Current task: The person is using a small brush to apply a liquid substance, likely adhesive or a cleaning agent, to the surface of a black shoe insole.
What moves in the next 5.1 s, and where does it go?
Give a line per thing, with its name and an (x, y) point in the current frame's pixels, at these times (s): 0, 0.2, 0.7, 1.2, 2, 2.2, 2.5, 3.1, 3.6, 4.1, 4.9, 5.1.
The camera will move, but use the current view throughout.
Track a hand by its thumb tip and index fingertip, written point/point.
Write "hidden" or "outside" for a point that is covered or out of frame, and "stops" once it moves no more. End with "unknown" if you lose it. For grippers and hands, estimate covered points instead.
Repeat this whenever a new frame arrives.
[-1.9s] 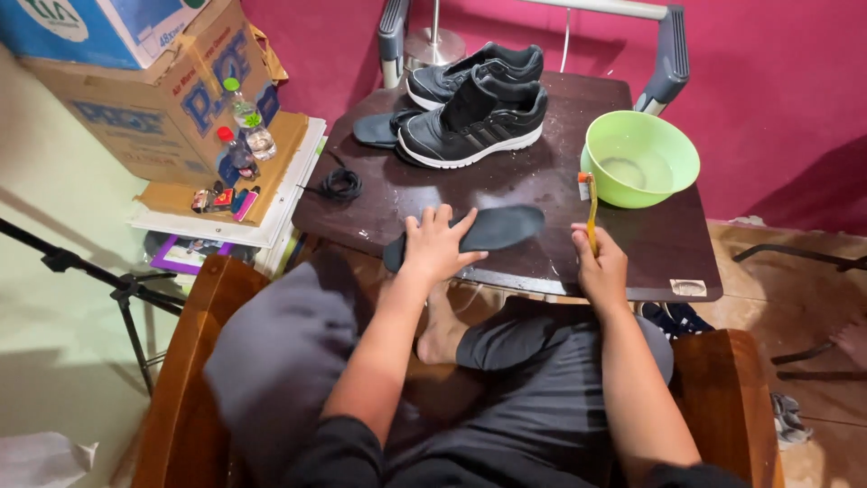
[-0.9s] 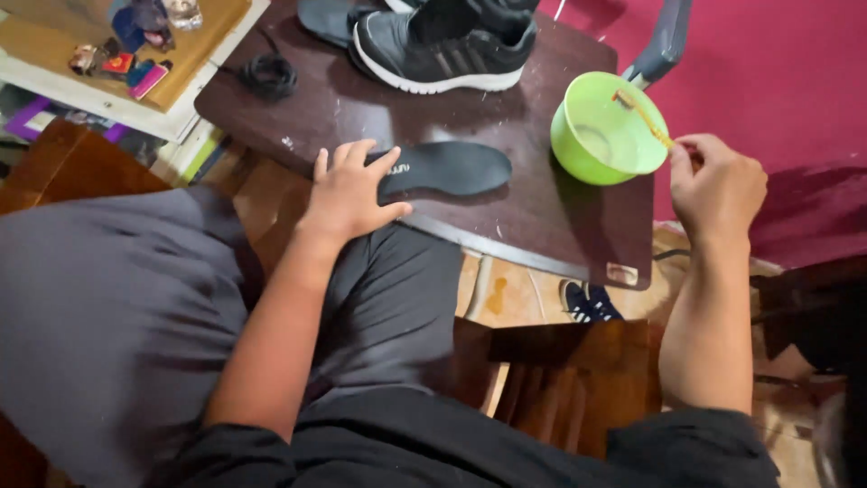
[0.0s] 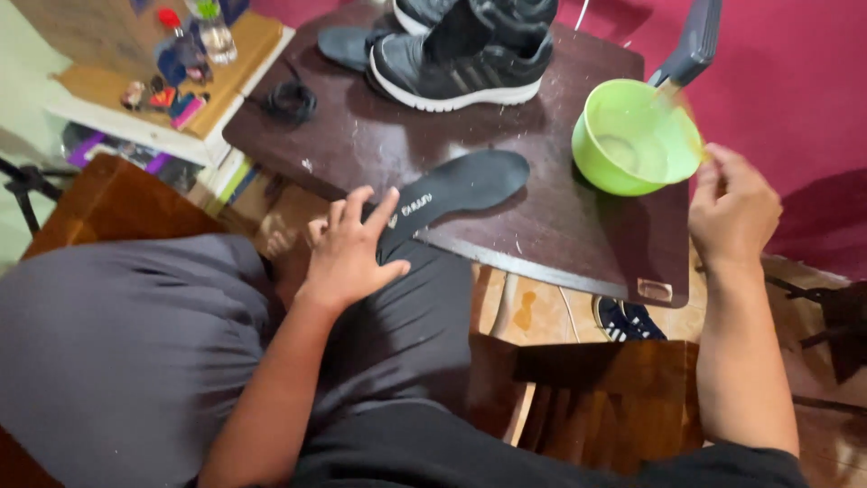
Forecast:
black insole with white logo: (450, 191) (441, 187) (439, 192) (451, 207) (444, 220) (448, 222) (447, 227) (451, 232) (441, 235) (436, 251) stops
yellow toothbrush: (694, 130) (706, 117) (718, 112) (508, 214) (495, 240) (507, 225) (506, 235) (654, 162) (559, 214) (533, 227) (534, 226) (531, 234)
left hand: (406, 271)/(395, 194) (386, 240)/(348, 200) (387, 243)/(361, 215) (423, 263)/(406, 247) (393, 281)/(383, 253) (414, 298)/(404, 263) (423, 313)/(415, 270) (419, 313)/(414, 283) (420, 315)/(410, 294) (401, 326)/(389, 308) (406, 321)/(402, 306) (395, 317)/(390, 308)
right hand: (713, 165)/(711, 144) (726, 155)/(724, 132) (736, 154)/(735, 127) (540, 248)/(516, 220) (539, 261)/(507, 241) (549, 259)/(516, 230) (545, 261)/(517, 241) (687, 173)/(684, 165) (593, 244)/(579, 237) (567, 257)/(557, 236) (574, 256)/(546, 230) (573, 258)/(546, 239)

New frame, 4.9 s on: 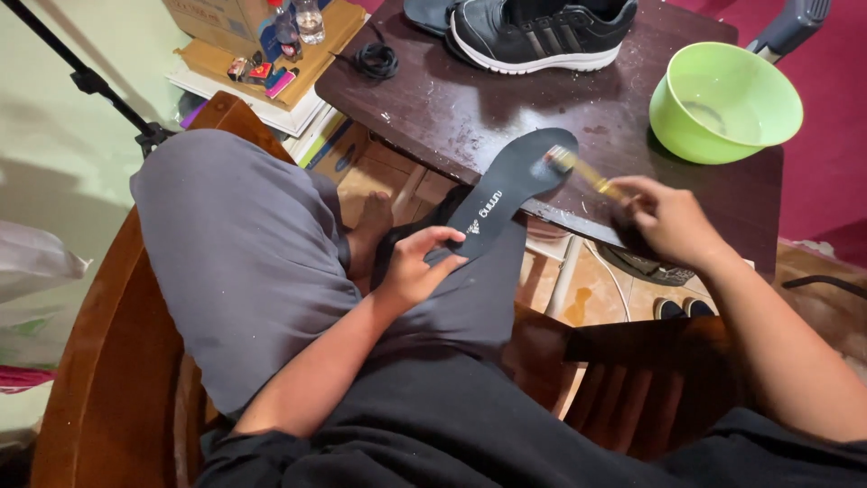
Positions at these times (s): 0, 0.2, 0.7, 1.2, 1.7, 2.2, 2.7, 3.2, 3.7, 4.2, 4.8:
black insole with white logo: (507, 187) (502, 187) (505, 192) (506, 199) (506, 202) (509, 203) stops
yellow toothbrush: (599, 182) (595, 189) (607, 179) (605, 174) (583, 182) (589, 177) (598, 168) (602, 206) (597, 201) (600, 181) (577, 183)
left hand: (462, 257)/(460, 240) (453, 248)/(449, 238) (461, 262)/(471, 237) (463, 272)/(471, 247) (466, 277)/(475, 253) stops
right hand: (639, 213)/(611, 187) (638, 215)/(610, 195) (649, 210)/(620, 186) (636, 203)/(620, 184) (616, 216)/(596, 189) (632, 212)/(605, 182) (631, 199)/(615, 179) (646, 227)/(623, 210) (647, 228)/(618, 205) (636, 211)/(619, 191) (610, 213)/(592, 197)

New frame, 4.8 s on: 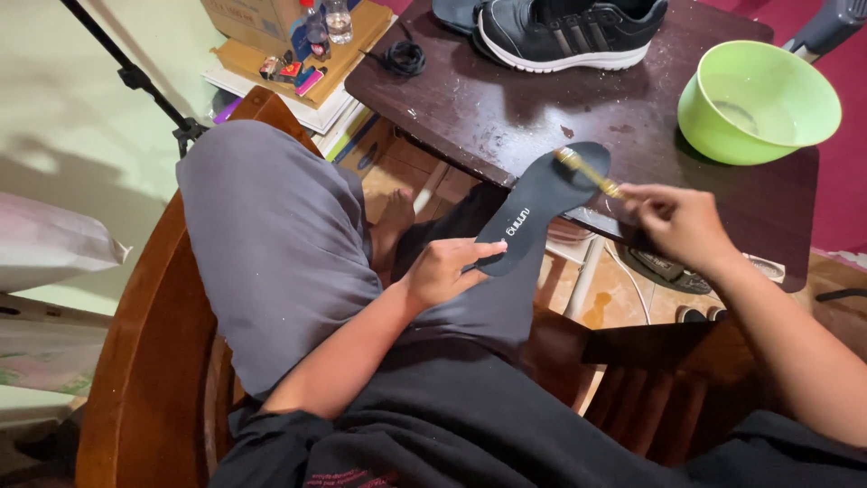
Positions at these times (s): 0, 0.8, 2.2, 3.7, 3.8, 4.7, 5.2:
black insole with white logo: (538, 201) (558, 197) (550, 204) stops
yellow toothbrush: (601, 182) (605, 173) (601, 195) (580, 219) (618, 180) (790, 126) (778, 138)
left hand: (490, 274)/(501, 247) (522, 259)/(537, 231) (503, 278)/(516, 249) stops
right hand: (635, 212)/(616, 196) (647, 209)/(631, 189) (650, 226)/(618, 203) (638, 245)/(608, 222) (661, 220)/(641, 196) (824, 146)/(823, 150) (810, 151)/(824, 140)

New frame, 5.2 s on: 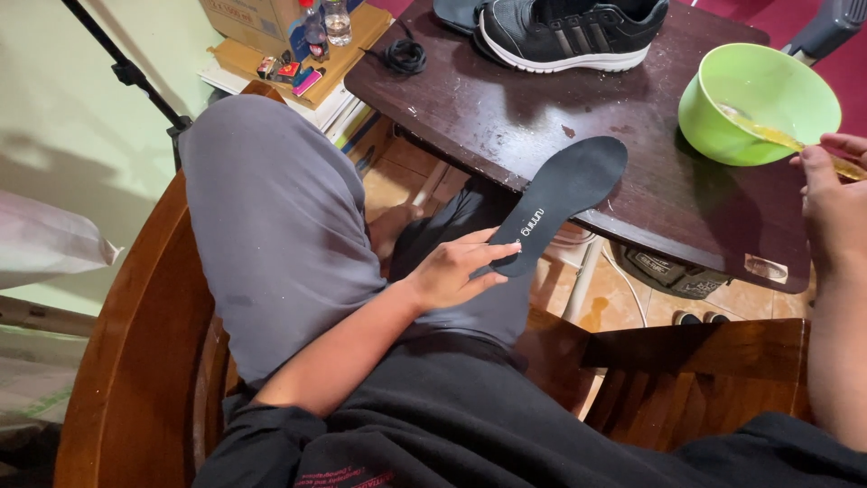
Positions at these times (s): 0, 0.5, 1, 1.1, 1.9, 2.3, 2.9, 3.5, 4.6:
black insole with white logo: (554, 199) (555, 199) (554, 198) (554, 199) (554, 199) (551, 198) (585, 153) (590, 158) (578, 187)
yellow toothbrush: (780, 137) (818, 109) (770, 145) (770, 146) (606, 198) (584, 228) (611, 178) (604, 191) (615, 174)
left hand: (499, 278)/(515, 250) (500, 278)/(515, 250) (498, 278)/(514, 250) (499, 278)/(514, 250) (498, 276)/(515, 248) (496, 276)/(513, 247) (540, 221)/(547, 199) (511, 209)/(545, 198) (498, 232)/(536, 227)
right hand: (812, 149)/(826, 138) outside/(836, 150) (805, 188)/(785, 170) (799, 181)/(784, 171) (650, 237)/(624, 203) (642, 244)/(609, 219) (646, 203)/(626, 190) (634, 214)/(615, 202) (649, 199)/(634, 190)

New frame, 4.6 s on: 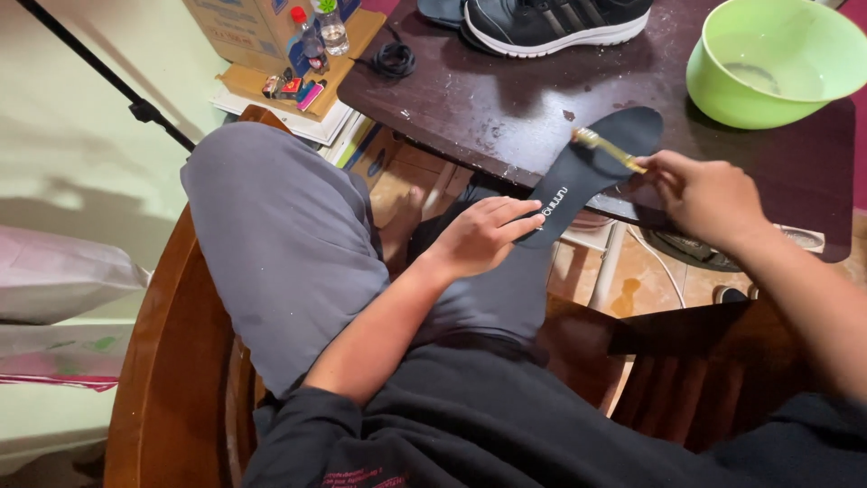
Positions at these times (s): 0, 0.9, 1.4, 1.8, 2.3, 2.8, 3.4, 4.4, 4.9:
black insole with white logo: (580, 174) (585, 172) (579, 173) (557, 162) (560, 163) (561, 161) (564, 163) (566, 168) (572, 175)
yellow toothbrush: (619, 155) (606, 198) (614, 193) (613, 192) (592, 206) (611, 173) (597, 205) (608, 190) (595, 203)
left hand: (501, 228)/(539, 219) (508, 235)/(542, 223) (517, 230)/(542, 223) (509, 224)/(535, 211) (514, 224)/(535, 214) (512, 225)/(538, 212) (513, 226)/(537, 213) (519, 233)/(542, 222) (519, 238)/(544, 230)
right hand: (658, 178)/(643, 170) (651, 213)/(627, 211) (669, 212)/(640, 202) (664, 205)/(649, 214) (635, 217)/(610, 209) (669, 200)/(634, 182) (639, 214)/(617, 209) (651, 204)/(629, 195) (639, 213)/(617, 206)

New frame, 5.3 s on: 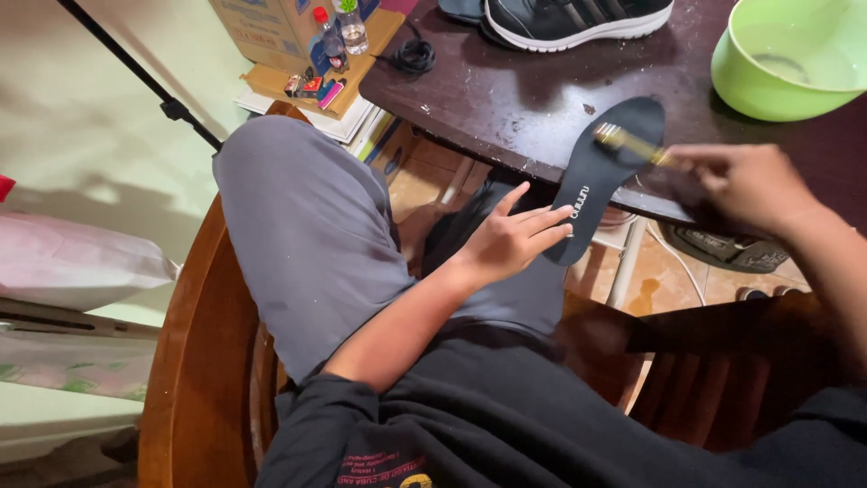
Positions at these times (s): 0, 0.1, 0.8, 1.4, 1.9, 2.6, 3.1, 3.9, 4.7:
black insole with white logo: (596, 176) (602, 172) (613, 170) (604, 186) (598, 188) (605, 192) (605, 192) (611, 204) (599, 220)
yellow toothbrush: (646, 150) (625, 180) (642, 156) (646, 147) (646, 149) (643, 151) (644, 150) (633, 186) (641, 161)
left hand: (543, 224)/(567, 228) (543, 218)/(564, 223) (562, 198)/(583, 187) (563, 195)/(582, 189) (561, 185)/(566, 180) (556, 187)/(555, 195) (508, 161)/(487, 185) (567, 203)/(586, 202) (552, 214)/(586, 192)
right hand: (699, 177)/(670, 159) (688, 199)/(643, 185) (695, 183)/(659, 170) (694, 172)/(671, 158) (687, 171)/(670, 163) (682, 172)/(667, 165) (683, 171)/(667, 164) (695, 204)/(662, 201) (686, 178)/(664, 169)

